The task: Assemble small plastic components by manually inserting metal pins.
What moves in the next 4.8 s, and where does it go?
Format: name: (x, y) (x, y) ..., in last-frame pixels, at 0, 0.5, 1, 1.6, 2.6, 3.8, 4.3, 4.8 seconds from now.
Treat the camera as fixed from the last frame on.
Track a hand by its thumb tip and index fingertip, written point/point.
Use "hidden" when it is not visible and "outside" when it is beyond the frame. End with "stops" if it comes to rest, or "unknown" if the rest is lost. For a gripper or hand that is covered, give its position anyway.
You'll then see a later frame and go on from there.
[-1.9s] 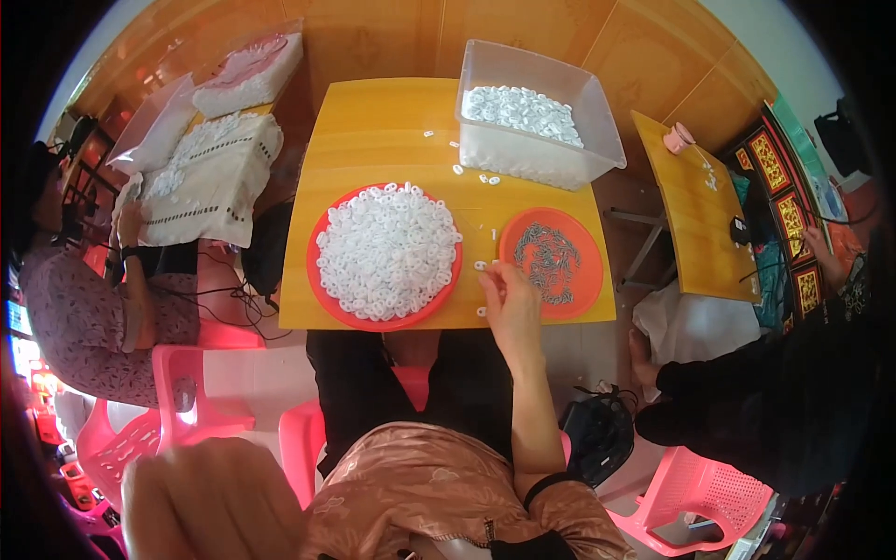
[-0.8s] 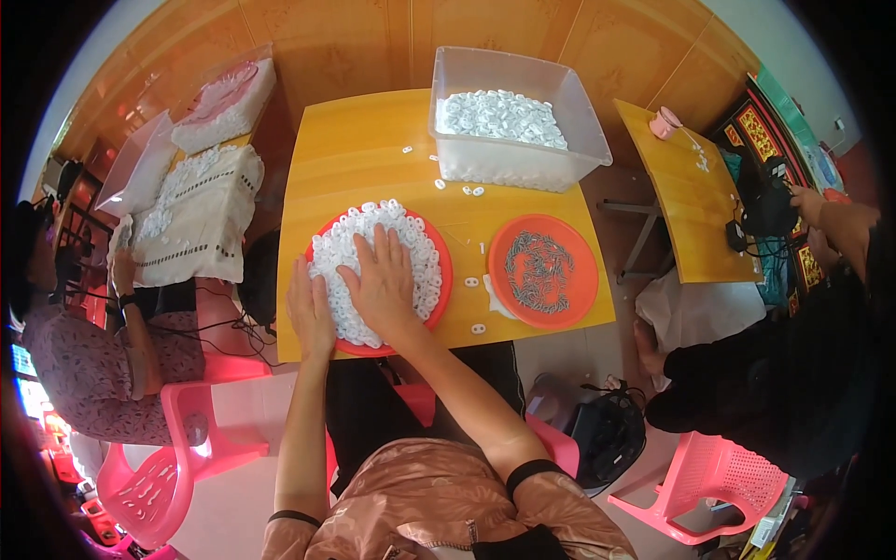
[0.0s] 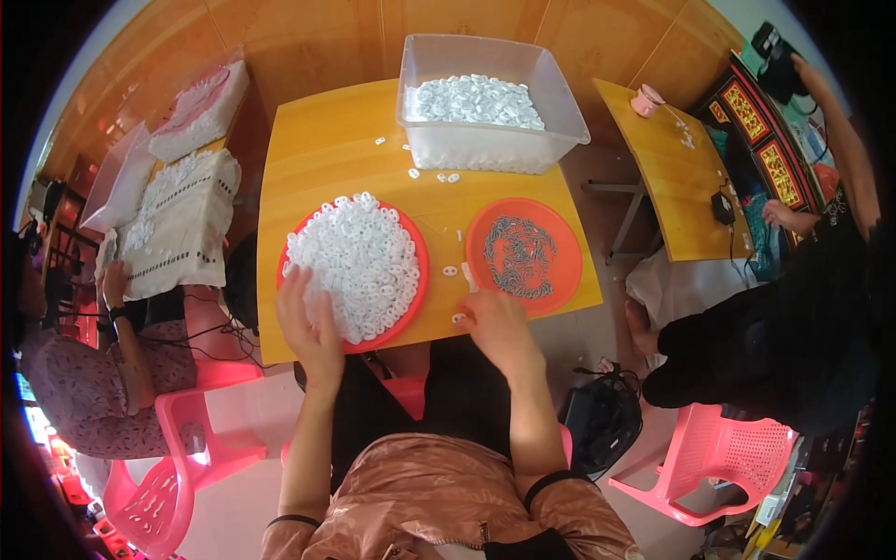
white oval plastic piece: (458, 318) (431, 331) (383, 361) hidden (386, 336) hidden hidden hidden
left hand: (323, 295)/(308, 271) (417, 348)/(411, 319) (393, 367)/(393, 349) unknown
right hand: (468, 319)/(470, 309) (442, 331)/(450, 327) (400, 354)/(398, 340) (412, 278)/(412, 273) (546, 258)/(548, 255) (530, 282)/(536, 280) (537, 279)/(542, 274) (531, 260)/(526, 260)

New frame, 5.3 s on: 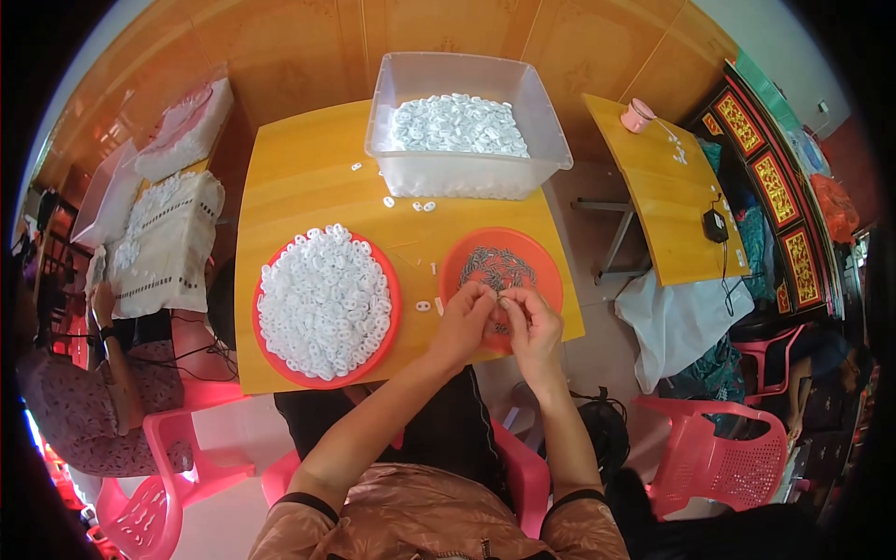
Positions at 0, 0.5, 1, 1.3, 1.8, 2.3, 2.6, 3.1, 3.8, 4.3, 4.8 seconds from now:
small metal pin: (498, 294) (498, 292) (508, 299) (508, 300) (502, 301) (496, 301) (497, 303) (504, 318) (507, 310) (490, 311) (476, 338)
left hand: (499, 298)/(495, 300) (495, 292)/(499, 299) (504, 301)/(502, 307) (509, 303)/(496, 306) (498, 306)/(498, 313) (493, 302)/(486, 309) (493, 305)/(492, 314) (497, 322)/(505, 310) (501, 329)/(502, 315) (494, 317)/(496, 320) (474, 334)/(481, 342)
right hand: (514, 299)/(511, 296) (511, 297)/(506, 293) (520, 306)/(518, 302) (525, 305)/(523, 301) (526, 303)/(525, 292) (502, 311)/(505, 309) (507, 312)/(509, 308) (517, 316)/(508, 319) (515, 315)/(505, 321) (510, 323)/(507, 307) (494, 343)/(489, 331)

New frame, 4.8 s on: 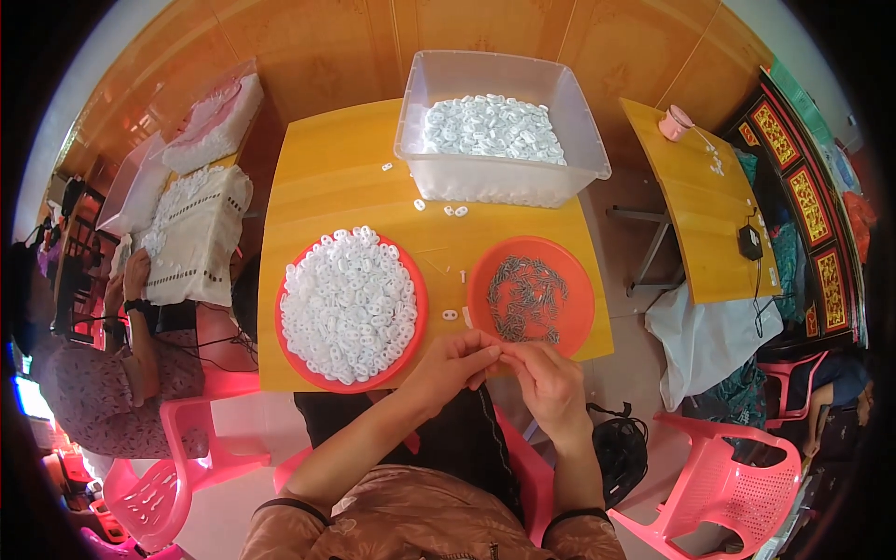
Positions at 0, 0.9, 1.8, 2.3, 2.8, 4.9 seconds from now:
white oval plastic piece: (386, 167) hidden hidden hidden (379, 408) (364, 382)
small metal pin: (501, 351) (486, 374) (491, 363) (463, 356) (384, 401) (375, 375)
left hand: (499, 347)/(507, 356) (388, 166)/(384, 165) (385, 176)/(381, 168) (395, 313)/(395, 283) (390, 418)/(381, 366) (367, 378)/(368, 372)
right hand: (520, 359)/(515, 346) (500, 376)/(494, 366) (503, 369)/(499, 358) (476, 371)/(471, 359) (404, 413)/(396, 399) (390, 372)/(388, 354)

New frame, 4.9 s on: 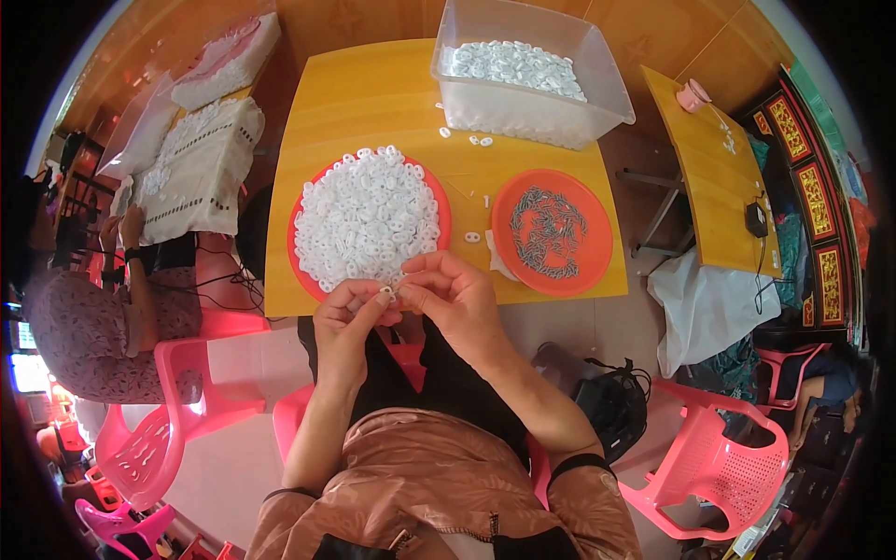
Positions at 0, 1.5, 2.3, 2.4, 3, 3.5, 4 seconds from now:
white oval plastic piece: (386, 294) (393, 299) (383, 293) (383, 291) (386, 288) (392, 275) (387, 283)
white oval plastic piece: (472, 237) (472, 237) hidden hidden hidden (419, 255) (405, 269)
right hand: (411, 287)/(410, 270) (407, 299)/(421, 299) (474, 254)/(473, 249) (471, 256)/(471, 251) (477, 240)/(468, 227) (432, 257)/(420, 243) (418, 274)/(407, 257)

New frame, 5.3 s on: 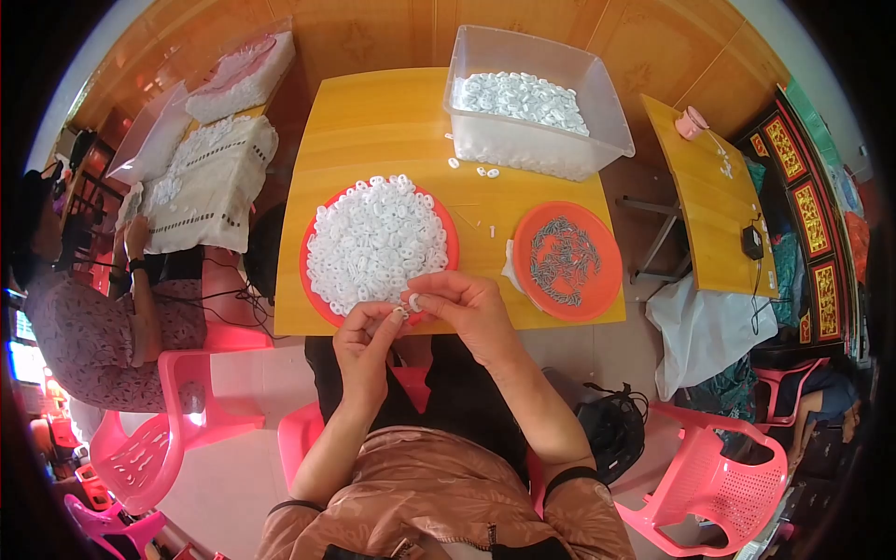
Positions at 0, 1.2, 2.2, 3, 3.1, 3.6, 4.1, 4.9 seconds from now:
white oval plastic piece: (400, 312) (402, 315) (393, 314) (388, 323) (389, 325) (387, 327) (388, 316) (396, 300)
white oval plastic piece: (414, 301) (404, 313) (394, 312) (390, 322) (391, 324) (389, 327) (388, 316) (398, 299)
left hand: (398, 316)/(399, 309) (409, 321)/(422, 298) (393, 319)/(402, 296) (379, 327)/(400, 302) (378, 329)/(402, 303) (375, 329)/(405, 308) (390, 320)/(398, 297) (388, 304)/(410, 284)
right hand: (424, 298)/(416, 285) (418, 305)/(427, 264) (408, 306)/(410, 329) (399, 333)/(409, 320) (400, 334)/(409, 323) (394, 340)/(400, 326) (405, 313)/(401, 328) (432, 290)/(403, 312)

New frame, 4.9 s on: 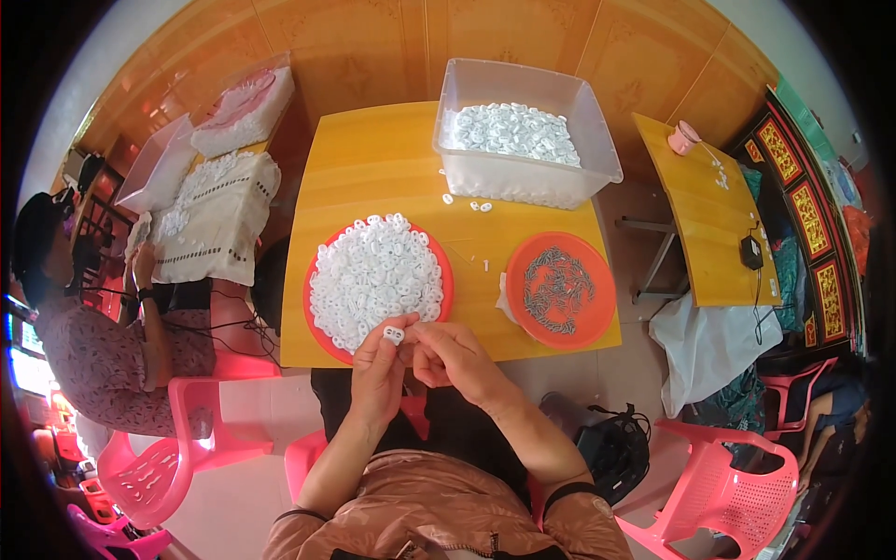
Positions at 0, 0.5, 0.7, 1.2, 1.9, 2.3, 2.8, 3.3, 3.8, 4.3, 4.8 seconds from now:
white oval plastic piece: (393, 335) (393, 328) (394, 327) (412, 161) hidden hidden hidden hidden hidden hidden hidden
white oval plastic piece: (393, 335) (393, 328) (394, 327) (412, 161) hidden hidden hidden hidden hidden hidden hidden
white oval plastic piece: (475, 206) (475, 206) (475, 206) (475, 206) (475, 206) (468, 240) (459, 292) (447, 353) stops
left hand: (386, 339)/(406, 319) (385, 332)/(410, 319) (389, 330)/(411, 317) (406, 163)/(422, 159) (469, 213)/(471, 209) (470, 222)/(460, 217) (475, 273)/(469, 275) (445, 352)/(445, 347) stops
right hand: (425, 326)/(400, 346) (431, 318)/(397, 335) (433, 317)/(398, 338) (430, 316)/(410, 329) (456, 298)/(437, 308) (609, 258)/(598, 259) (582, 308)/(582, 308) (566, 308)/(569, 305) (576, 305)/(579, 302) (570, 308)/(579, 309) (564, 306)/(571, 305)

